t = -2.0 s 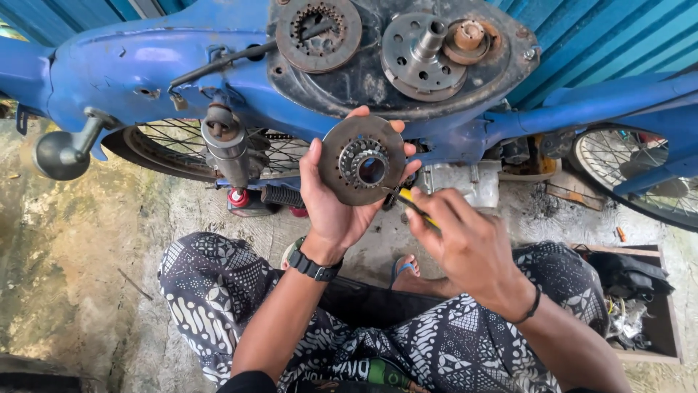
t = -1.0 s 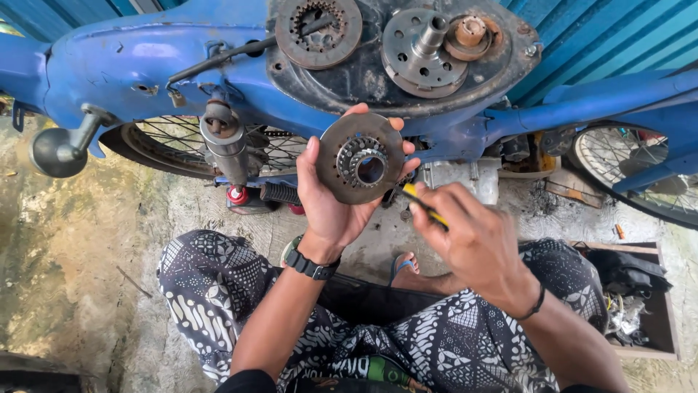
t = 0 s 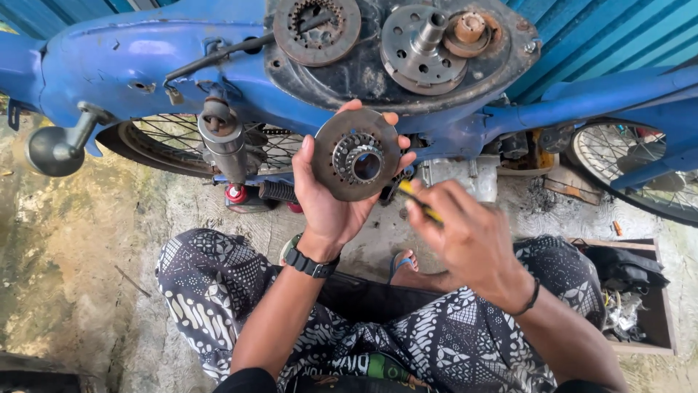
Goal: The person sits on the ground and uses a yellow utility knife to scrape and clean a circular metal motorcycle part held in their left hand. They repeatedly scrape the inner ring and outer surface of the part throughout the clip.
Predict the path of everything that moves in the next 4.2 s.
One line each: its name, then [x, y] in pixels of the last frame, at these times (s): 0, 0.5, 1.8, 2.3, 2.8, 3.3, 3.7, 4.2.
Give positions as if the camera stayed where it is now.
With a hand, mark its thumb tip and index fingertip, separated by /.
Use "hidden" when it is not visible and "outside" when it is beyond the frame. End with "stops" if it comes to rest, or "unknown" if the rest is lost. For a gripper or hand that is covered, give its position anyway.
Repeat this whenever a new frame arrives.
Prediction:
round metal clutch plate with gear hub: [356, 155] [357, 156] [355, 158] [361, 164] [393, 183] [406, 210] [428, 187] [411, 184]
yellow utility knife: [422, 203] [420, 203] [411, 207] [409, 216] [467, 184] [450, 190] [485, 178] [468, 181]
left hand: [310, 139]/[360, 109] [310, 139]/[360, 110] [308, 146]/[357, 115] [314, 151]/[362, 116] [358, 162]/[412, 142] [397, 173]/[432, 192] [403, 190]/[427, 183] [384, 175]/[414, 173]
right hand: [409, 207]/[420, 194] [406, 207]/[418, 197] [400, 209]/[407, 198] [400, 218]/[406, 206] [453, 187]/[456, 166] [428, 197]/[433, 180] [462, 170]/[467, 173] [447, 174]/[446, 180]

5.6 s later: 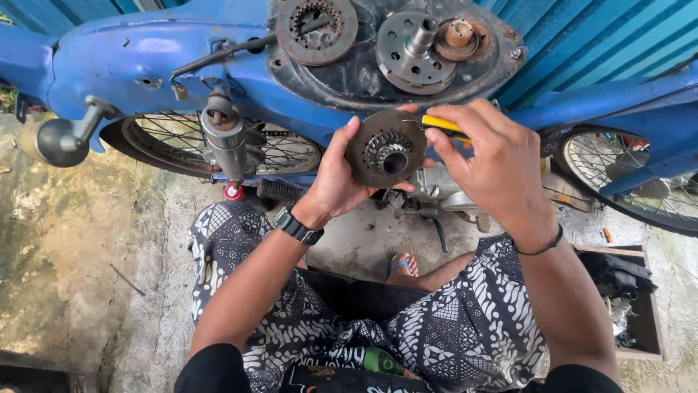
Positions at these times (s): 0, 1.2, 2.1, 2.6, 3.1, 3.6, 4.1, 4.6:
round metal clutch plate with gear hub: [386, 150] [387, 174] [384, 174] [380, 173] [379, 175] [377, 178] [382, 183] [383, 184]
yellow utility knife: [449, 128] [441, 155] [435, 156] [435, 154] [433, 154] [426, 159] stops
left hand: [355, 118]/[414, 107] [364, 142]/[412, 142] [363, 143]/[410, 145] [357, 140]/[408, 144] [354, 141]/[408, 148] [358, 144]/[405, 153] [368, 149]/[403, 151] [364, 160]/[400, 159]
right hand: [429, 131]/[429, 114] [421, 153]/[432, 149] [415, 158]/[426, 152] [416, 152]/[425, 148] [414, 152]/[425, 150] [406, 159]/[416, 154] [407, 169]/[417, 162] [403, 168]/[414, 161]

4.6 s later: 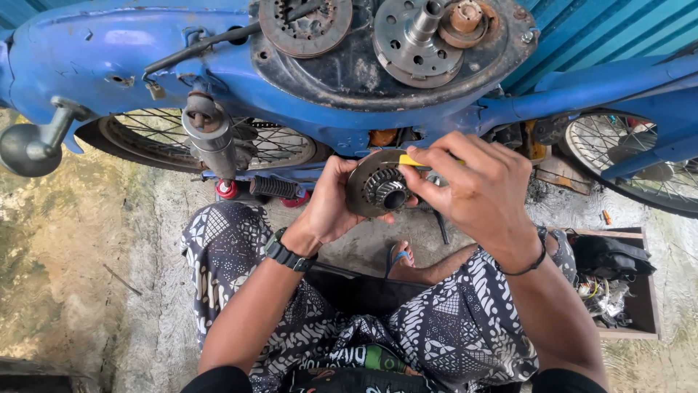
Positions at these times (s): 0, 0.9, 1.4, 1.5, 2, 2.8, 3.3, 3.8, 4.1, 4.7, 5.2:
left hand: [361, 158]/[399, 155] [357, 162]/[395, 163] [363, 157]/[404, 162] [365, 153]/[410, 160] [365, 151]/[409, 161] [369, 157]/[402, 171] [367, 155]/[402, 171] [365, 150]/[404, 165] [361, 149]/[405, 159] [359, 149]/[405, 153] [348, 150]/[397, 135]
right hand: [404, 167]/[416, 160] [409, 169]/[419, 162] [408, 174]/[420, 165] [412, 162]/[425, 157] [408, 167]/[420, 158] [406, 169]/[418, 164] [409, 169]/[419, 161] [409, 163]/[422, 157] [405, 167]/[416, 162] [415, 155]/[422, 153] [417, 160]/[426, 152]

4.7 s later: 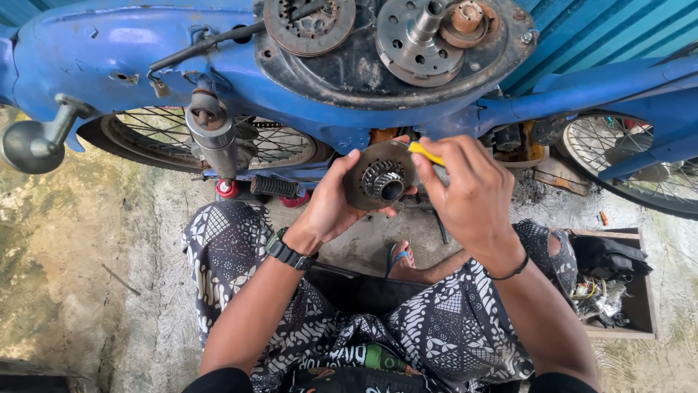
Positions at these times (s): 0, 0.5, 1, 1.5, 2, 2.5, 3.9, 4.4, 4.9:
round metal clutch plate with gear hub: [381, 176] [377, 172] [359, 160] [358, 159] [362, 160] [363, 164] [395, 150] [383, 153] [392, 153]
yellow utility knife: [434, 157] [441, 159] [567, 251] [592, 244] [534, 206] hidden [479, 127] [424, 142] [439, 138]
left hand: [362, 148]/[406, 152] [351, 149]/[398, 134] [325, 141]/[378, 119] [323, 140]/[377, 118] [327, 141]/[381, 119] [330, 143]/[383, 122] [361, 131]/[420, 104] [342, 134]/[404, 115] [355, 132]/[414, 115]
right hand: [416, 154]/[423, 152] [418, 159]/[427, 152] [536, 251]/[560, 250] [567, 241]/[584, 266] [524, 204]/[533, 218] [511, 220]/[510, 231] [472, 139]/[459, 101] [409, 146]/[413, 130] [431, 139]/[431, 126]

